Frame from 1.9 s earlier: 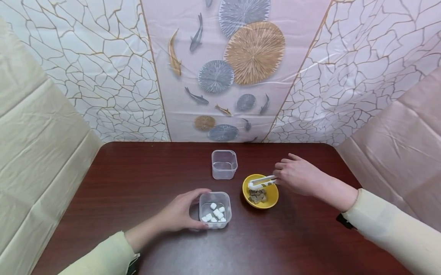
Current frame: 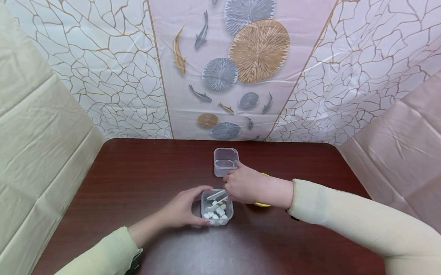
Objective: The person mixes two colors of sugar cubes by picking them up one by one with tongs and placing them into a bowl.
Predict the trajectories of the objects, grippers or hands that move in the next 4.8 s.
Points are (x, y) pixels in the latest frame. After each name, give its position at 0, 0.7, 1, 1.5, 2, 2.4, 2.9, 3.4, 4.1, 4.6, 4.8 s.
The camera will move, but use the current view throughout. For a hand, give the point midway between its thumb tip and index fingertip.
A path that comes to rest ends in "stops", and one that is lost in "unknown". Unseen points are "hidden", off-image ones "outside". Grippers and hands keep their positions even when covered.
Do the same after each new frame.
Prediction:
white tongs: (218, 197) (218, 197) (218, 197) (218, 198) (217, 200) (218, 199) (216, 199) (218, 198) (239, 193) (264, 181) (269, 182)
white sugar cube: hidden hidden hidden hidden hidden hidden hidden (212, 202) (225, 196) (248, 183) (254, 183)
right hand: (235, 194) (234, 193) (235, 189) (233, 189) (230, 194) (231, 193) (228, 194) (230, 193) (260, 191) (284, 184) (287, 186)

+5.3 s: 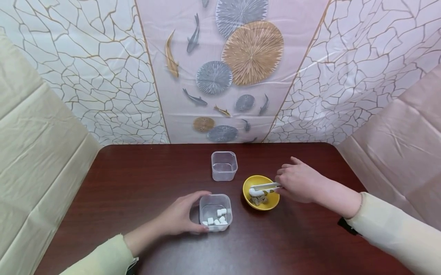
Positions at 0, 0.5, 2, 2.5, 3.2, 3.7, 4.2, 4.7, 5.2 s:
white tongs: (265, 188) (262, 184) (217, 209) (216, 204) (214, 208) (214, 205) (211, 208) (218, 203) (232, 196)
white sugar cube: (211, 221) (211, 221) (211, 221) (211, 221) (211, 221) (211, 221) (204, 213) (207, 208) (217, 200)
right hand: (282, 189) (279, 186) (232, 202) (230, 198) (229, 201) (229, 199) (226, 198) (236, 193) (255, 192)

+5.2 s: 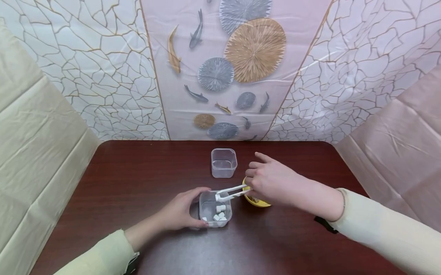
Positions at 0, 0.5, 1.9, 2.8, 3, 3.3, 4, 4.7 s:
white tongs: (232, 192) (260, 182) (235, 192) (214, 208) (214, 207) (214, 204) (212, 206) (211, 204)
white sugar cube: (218, 196) (244, 185) hidden hidden hidden hidden hidden hidden
white sugar cube: (205, 218) (205, 218) (205, 218) (205, 218) (205, 218) (205, 218) (205, 218) (204, 209)
right hand: (256, 189) (280, 183) (256, 191) (230, 204) (228, 203) (228, 198) (227, 202) (224, 199)

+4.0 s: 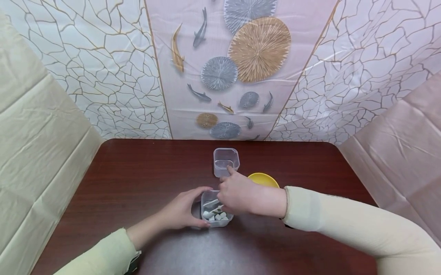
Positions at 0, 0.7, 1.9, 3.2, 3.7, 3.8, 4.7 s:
white tongs: (214, 205) (213, 204) (252, 183) (270, 181) (236, 194) (227, 197) (215, 206)
white sugar cube: (206, 214) (206, 209) (236, 186) (255, 185) stops
right hand: (229, 202) (226, 199) (272, 183) (285, 183) (256, 192) (248, 193) (230, 189)

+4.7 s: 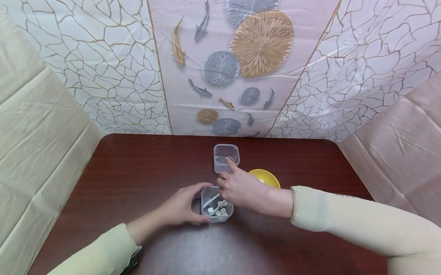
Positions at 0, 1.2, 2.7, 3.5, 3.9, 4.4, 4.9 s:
white tongs: (216, 202) (214, 198) (246, 180) (274, 179) (272, 178) (244, 185) (227, 195)
white sugar cube: (211, 210) (209, 204) (230, 185) (261, 182) (260, 196) stops
right hand: (231, 186) (232, 184) (265, 177) (292, 179) (290, 180) (265, 182) (248, 189)

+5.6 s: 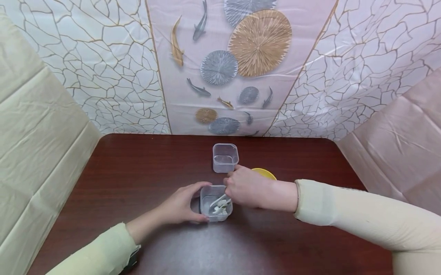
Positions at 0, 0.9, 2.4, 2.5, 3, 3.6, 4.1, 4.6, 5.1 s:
white tongs: (220, 201) (217, 192) (229, 187) (234, 185) (260, 176) (271, 179) (271, 175) (254, 180) (233, 190)
white sugar cube: (216, 209) (216, 209) (219, 193) (223, 189) (248, 179) (261, 183) (262, 184) hidden hidden
right hand: (239, 191) (236, 185) (249, 181) (254, 179) (279, 176) (288, 179) (287, 177) (271, 179) (255, 187)

